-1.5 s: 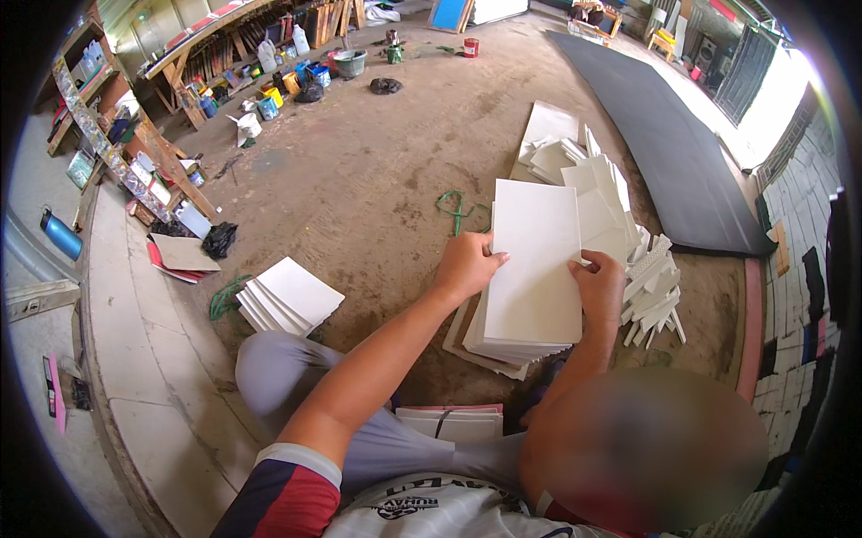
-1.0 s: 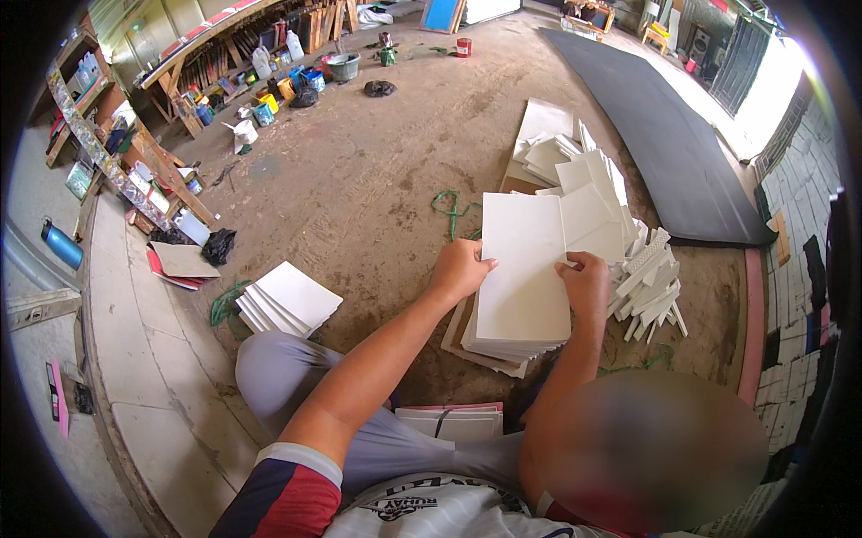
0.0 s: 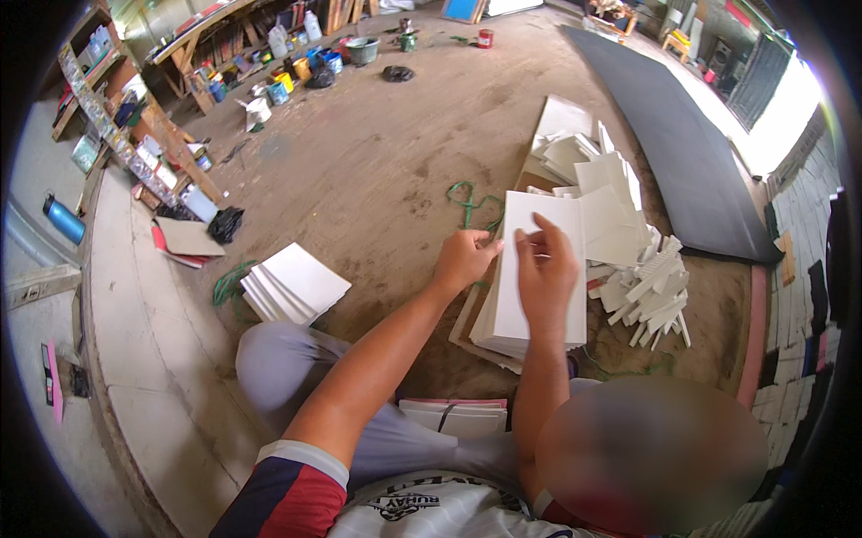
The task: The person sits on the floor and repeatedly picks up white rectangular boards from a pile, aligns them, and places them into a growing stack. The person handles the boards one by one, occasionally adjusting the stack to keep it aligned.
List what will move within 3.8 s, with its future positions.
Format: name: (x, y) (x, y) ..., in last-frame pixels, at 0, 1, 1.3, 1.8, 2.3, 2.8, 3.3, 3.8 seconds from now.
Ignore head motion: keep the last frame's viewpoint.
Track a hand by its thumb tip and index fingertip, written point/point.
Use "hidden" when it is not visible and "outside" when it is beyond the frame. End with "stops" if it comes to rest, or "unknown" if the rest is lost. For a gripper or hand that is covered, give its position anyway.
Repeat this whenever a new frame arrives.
white rectangular board: (306, 277) (306, 277) (306, 277) (306, 277) (326, 244) (376, 257) (404, 207) (502, 203)
left hand: (499, 246)/(485, 238) (325, 280)/(325, 298) (324, 264)/(324, 279) (327, 280)/(311, 289) (330, 261)/(322, 261) (351, 254)/(354, 250) (356, 227)/(359, 209) (454, 210)/(451, 184)
right hand: (521, 236)/(534, 219) (400, 268)/(405, 258) (405, 269)/(413, 262) (409, 271)/(419, 264) (400, 272)/(411, 263) (377, 259)/(393, 239) (419, 233)/(439, 215) (548, 230)/(565, 207)

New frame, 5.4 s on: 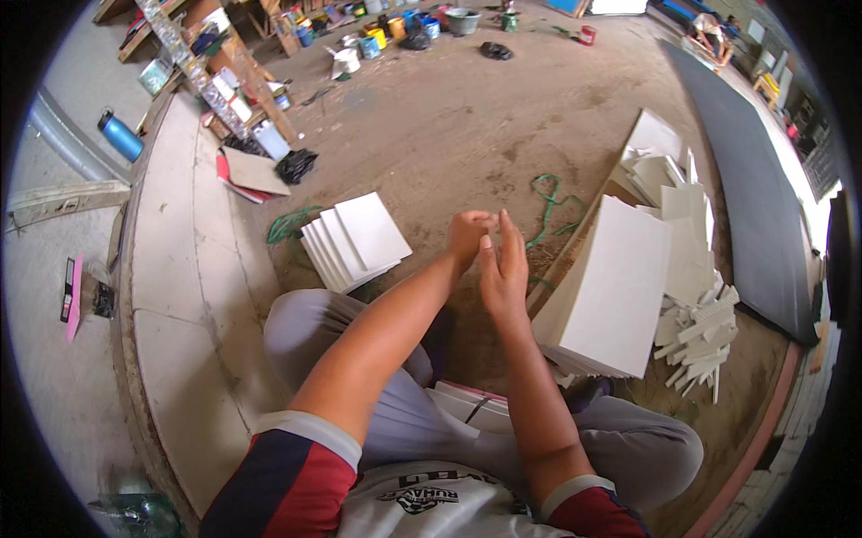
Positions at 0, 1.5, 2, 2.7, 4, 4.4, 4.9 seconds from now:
white rectangular board: (372, 230) (389, 191) (453, 187) (496, 154) (624, 285) (624, 272) (624, 272)
left hand: (495, 219)/(491, 218) (394, 226)/(388, 225) (432, 221)/(434, 224) (427, 180)/(429, 161) (593, 289)/(590, 266) (582, 259)/(569, 245) (405, 246)/(394, 249)
right hand: (488, 240)/(506, 213) (451, 258)/(465, 251) (454, 240)/(465, 218) (499, 211)/(533, 187) (651, 312)/(666, 310) (651, 266)/(668, 259) (445, 264)/(459, 252)

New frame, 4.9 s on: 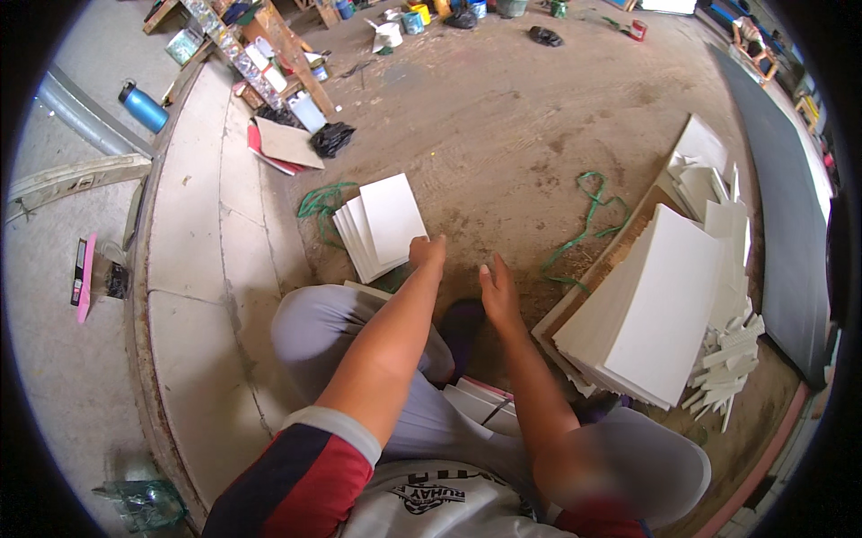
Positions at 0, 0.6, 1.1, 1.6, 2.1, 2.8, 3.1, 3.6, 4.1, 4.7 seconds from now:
white rectangular board: (393, 218) (393, 218) (496, 189) (518, 197) (563, 179) (681, 314) (662, 302) (657, 305) (665, 299) (665, 299)
left hand: (439, 237)/(427, 239) (420, 237)/(382, 231) (481, 208)/(478, 196) (487, 221)/(490, 196) (541, 162)/(537, 137) (666, 316)/(665, 279) (647, 303)/(650, 271) (641, 307)/(641, 276) (646, 296)/(633, 261) (450, 231)/(440, 235)
right hand: (482, 265)/(497, 252) (488, 248)/(498, 244) (488, 225)/(504, 200) (534, 232)/(561, 219) (609, 237)/(640, 212) (708, 345)/(727, 340) (693, 332)/(716, 328) (684, 334)/(707, 331) (705, 318)/(733, 314) (485, 257)/(499, 244)

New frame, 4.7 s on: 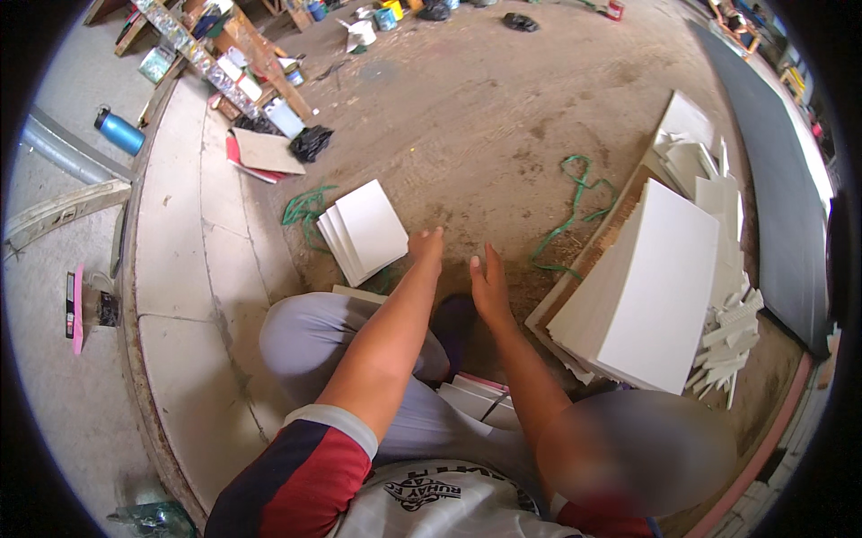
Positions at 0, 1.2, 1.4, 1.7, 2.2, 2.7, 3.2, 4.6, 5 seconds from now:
white rectangular board: (372, 225) (483, 203) (494, 194) (494, 181) (660, 255) (663, 294) (655, 289) (670, 273) (670, 273)
white rectangular board: hidden (362, 233) (362, 233) (362, 233) (362, 233) (362, 233) (362, 233) (379, 209) (461, 177)
left hand: (438, 230)/(428, 235) (454, 229)/(454, 212) (454, 225)/(454, 200) (452, 175)/(451, 153) (634, 253)/(629, 220) (642, 296)/(641, 283) (631, 289)/(625, 267) (391, 236)/(369, 242) (437, 208)/(434, 196)
right hand: (473, 256)/(488, 241) (470, 230)/(493, 202) (507, 219)/(534, 205) (528, 212)/(562, 185) (702, 303)/(721, 281) (694, 330)/(711, 312) (690, 330)/(710, 316) (486, 235)/(498, 225) (464, 244)/(463, 218)

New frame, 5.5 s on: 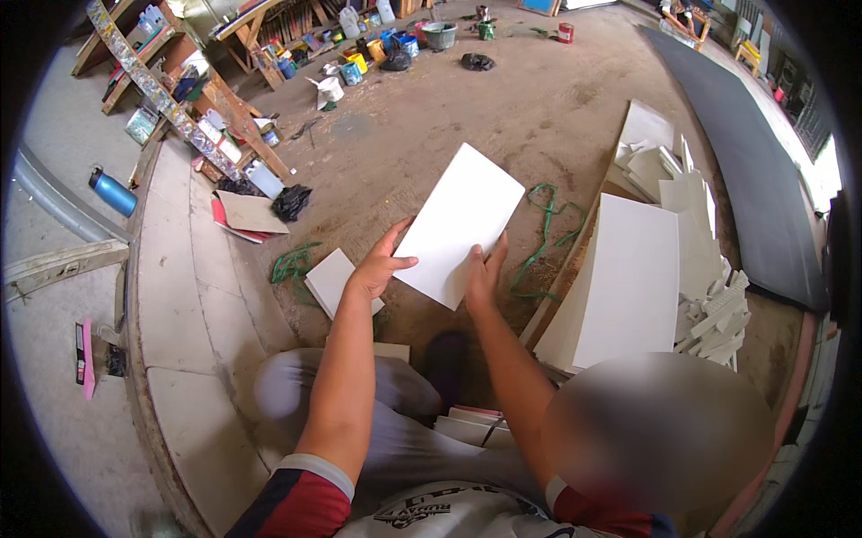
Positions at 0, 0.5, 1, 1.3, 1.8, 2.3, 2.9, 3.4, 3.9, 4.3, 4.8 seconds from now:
white rectangular board: (458, 225) (489, 218) (633, 291) (629, 295) (633, 284) stops
white rectangular board: (334, 281) (334, 281) (334, 281) (334, 281) (334, 281) (334, 281) (334, 281) (358, 267) (446, 220) (456, 212) (587, 250)
left hand: (417, 254)/(415, 224) (426, 212)/(431, 193) (593, 300)/(592, 276) (594, 315)/(595, 289) (589, 304)/(583, 283) (431, 270)/(433, 271) (374, 300)/(343, 310) (377, 282)/(359, 285) (427, 273)/(424, 251) (417, 224)/(414, 204) (544, 249)/(535, 215)
right hand: (480, 246)/(499, 233) (537, 252)/(566, 219) (667, 319)/(683, 303) (665, 323)/(682, 306) (661, 314)/(681, 293) (432, 279)/(436, 269) (432, 279)/(438, 276) (437, 280)/(445, 275) (454, 256)/(471, 235) (486, 247)/(512, 216) (635, 290)/(662, 264)

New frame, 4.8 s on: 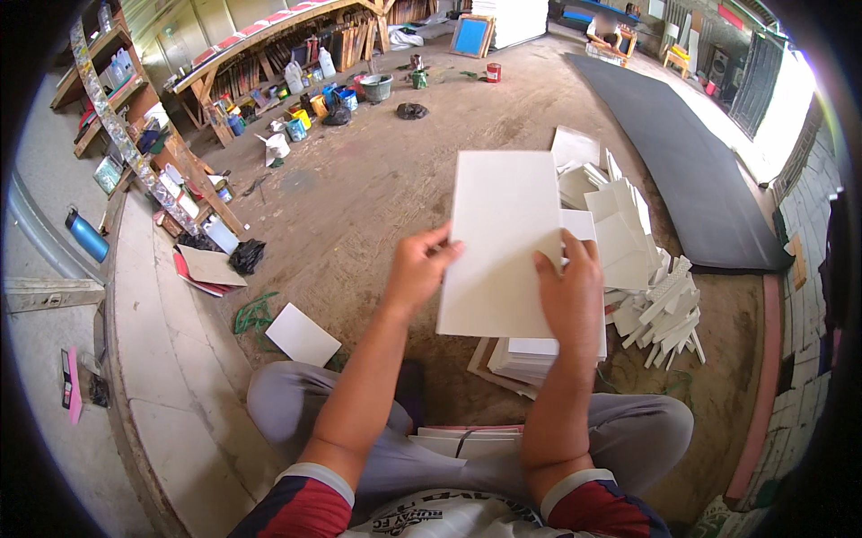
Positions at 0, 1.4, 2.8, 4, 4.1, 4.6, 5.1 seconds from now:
white rectangular board: (502, 242) (559, 278) (565, 272) stops
white rectangular board: (303, 335) (303, 335) (303, 335) (364, 264) (376, 257) (386, 210) (514, 185)
left hand: (463, 244)/(454, 221) (529, 292)/(515, 265) (330, 339)/(307, 355) (356, 279)/(352, 266) (351, 279)/(346, 264) (342, 207)/(340, 195) (470, 177)/(463, 160)
right hand: (544, 259)/(566, 236) (586, 293)/(604, 279) (378, 311)/(387, 304) (390, 276)/(400, 273) (398, 271)/(411, 265) (413, 228)/(436, 205) (557, 194)/(577, 179)

